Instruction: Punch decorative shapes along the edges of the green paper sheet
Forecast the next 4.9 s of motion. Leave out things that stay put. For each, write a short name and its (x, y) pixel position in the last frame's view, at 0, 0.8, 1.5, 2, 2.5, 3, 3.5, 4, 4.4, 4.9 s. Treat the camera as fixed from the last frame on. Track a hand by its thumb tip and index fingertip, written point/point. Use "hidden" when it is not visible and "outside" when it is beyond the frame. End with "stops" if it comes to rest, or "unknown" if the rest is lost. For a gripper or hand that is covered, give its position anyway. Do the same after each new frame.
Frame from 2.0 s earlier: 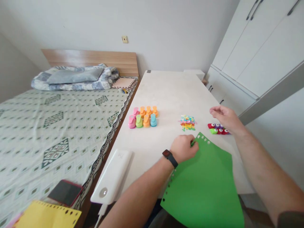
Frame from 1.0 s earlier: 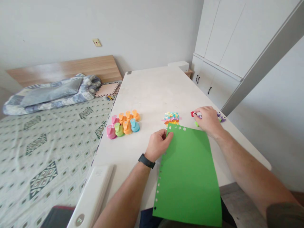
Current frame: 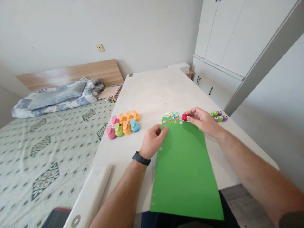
green paper sheet: (184, 163) (181, 165) (177, 165) (178, 164) (176, 162) (175, 164) (176, 165) (177, 166) (177, 166) (173, 170)
small red craft punch: (185, 117) (186, 118) (185, 118) (185, 118) (184, 120) (185, 123) (184, 124) (185, 125) (185, 125) (183, 128)
left hand: (168, 128)/(165, 134) (166, 128)/(164, 134) (164, 127)/(162, 133) (165, 127)/(162, 134) (164, 127)/(161, 133) (165, 128)/(163, 134) (166, 129)/(163, 134) (167, 129)/(164, 134) (168, 129)/(165, 134) (154, 118)/(166, 129)
right hand: (187, 119)/(187, 115) (187, 120)/(186, 116) (187, 120)/(187, 117) (187, 120)/(186, 117) (186, 124)/(184, 118) (186, 130)/(183, 122) (185, 130)/(181, 124) (184, 131)/(182, 126) (183, 131)/(182, 128) (182, 134)/(180, 131)

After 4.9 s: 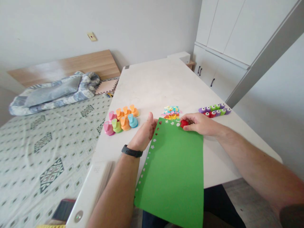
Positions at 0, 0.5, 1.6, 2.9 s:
green paper sheet: (173, 167) (175, 170) (176, 173) (184, 179)
small red craft punch: (184, 124) (182, 126) (180, 126) (180, 117)
left hand: (152, 113)/(165, 125) (186, 134)/(183, 117) (186, 134)/(180, 121) (171, 135)/(174, 129)
right hand: (182, 129)/(181, 126) (183, 131)/(180, 128) (181, 131)/(178, 128) (181, 113)/(178, 119)

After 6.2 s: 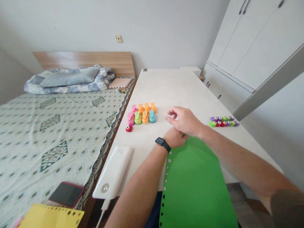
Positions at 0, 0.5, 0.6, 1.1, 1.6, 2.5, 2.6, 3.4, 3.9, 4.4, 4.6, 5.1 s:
green paper sheet: (196, 181) (195, 181) (194, 180) (195, 179) (196, 177) (196, 169) (196, 170) (197, 170) stops
small purple craft punch: (214, 119) (214, 119) (214, 119) (214, 119) (204, 115) (196, 125) (195, 125) (196, 124) (196, 124) (195, 127) stops
left hand: (190, 135)/(188, 132) (188, 136)/(189, 134) (188, 136)/(188, 134) (188, 135)/(189, 134) (188, 133)/(188, 133) (186, 129)/(186, 131) stops
right hand: (167, 119)/(168, 116) (218, 115)/(220, 112) (222, 115)/(224, 112) (217, 118)/(216, 116) (207, 116)/(207, 114) (197, 129)/(196, 126) (196, 129)/(195, 126) (197, 127)/(196, 124) (196, 127)/(195, 125) (196, 131)/(194, 127) (195, 132)/(191, 126) (195, 132)/(190, 127)

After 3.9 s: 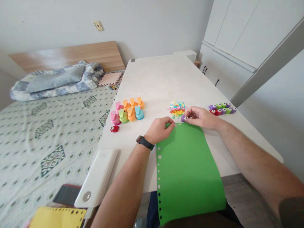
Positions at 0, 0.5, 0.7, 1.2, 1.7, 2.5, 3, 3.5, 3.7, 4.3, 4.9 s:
small purple craft punch: (184, 118) (183, 121) (183, 122) (184, 123) (184, 123) (184, 123) (184, 123) (183, 124) (183, 125) (183, 124) (186, 112)
left hand: (174, 125)/(175, 126) (174, 124)/(175, 125) (174, 124)/(175, 125) (174, 124)/(175, 125) (174, 124)/(176, 125) (174, 124)/(176, 124) (175, 124)/(176, 124) (189, 133)/(182, 121) (190, 132)/(182, 124) (189, 130)/(183, 123) (178, 127)/(176, 123)
right hand: (185, 121)/(185, 118) (185, 125)/(183, 121) (184, 126)/(181, 119) (184, 127)/(180, 120) (185, 127)/(179, 121) (184, 127)/(179, 121) (184, 127)/(180, 123) (183, 128)/(178, 124) (183, 129)/(179, 125) (184, 128)/(179, 124) (185, 114)/(182, 110)

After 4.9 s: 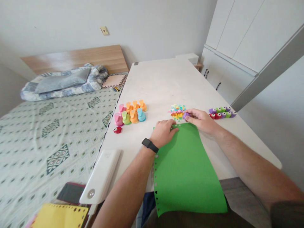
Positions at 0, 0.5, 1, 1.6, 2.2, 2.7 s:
left hand: (178, 129)/(177, 126) (179, 130)/(181, 122) (180, 131)/(179, 125) stops
right hand: (185, 118)/(182, 114) (188, 109)/(184, 116) (193, 105)/(186, 115) (185, 112)/(185, 115) stops

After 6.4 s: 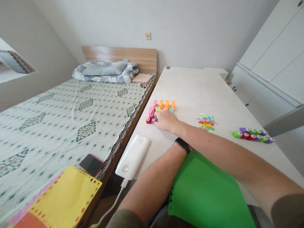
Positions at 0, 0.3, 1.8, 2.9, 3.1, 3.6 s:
green paper sheet: hidden (204, 185) (207, 178) stops
small purple craft punch: (243, 130) (243, 130) (219, 123) (217, 130) stops
right hand: (155, 121)/(156, 118) (178, 112)/(181, 108) (220, 125)/(221, 123) (217, 132)/(217, 129) stops

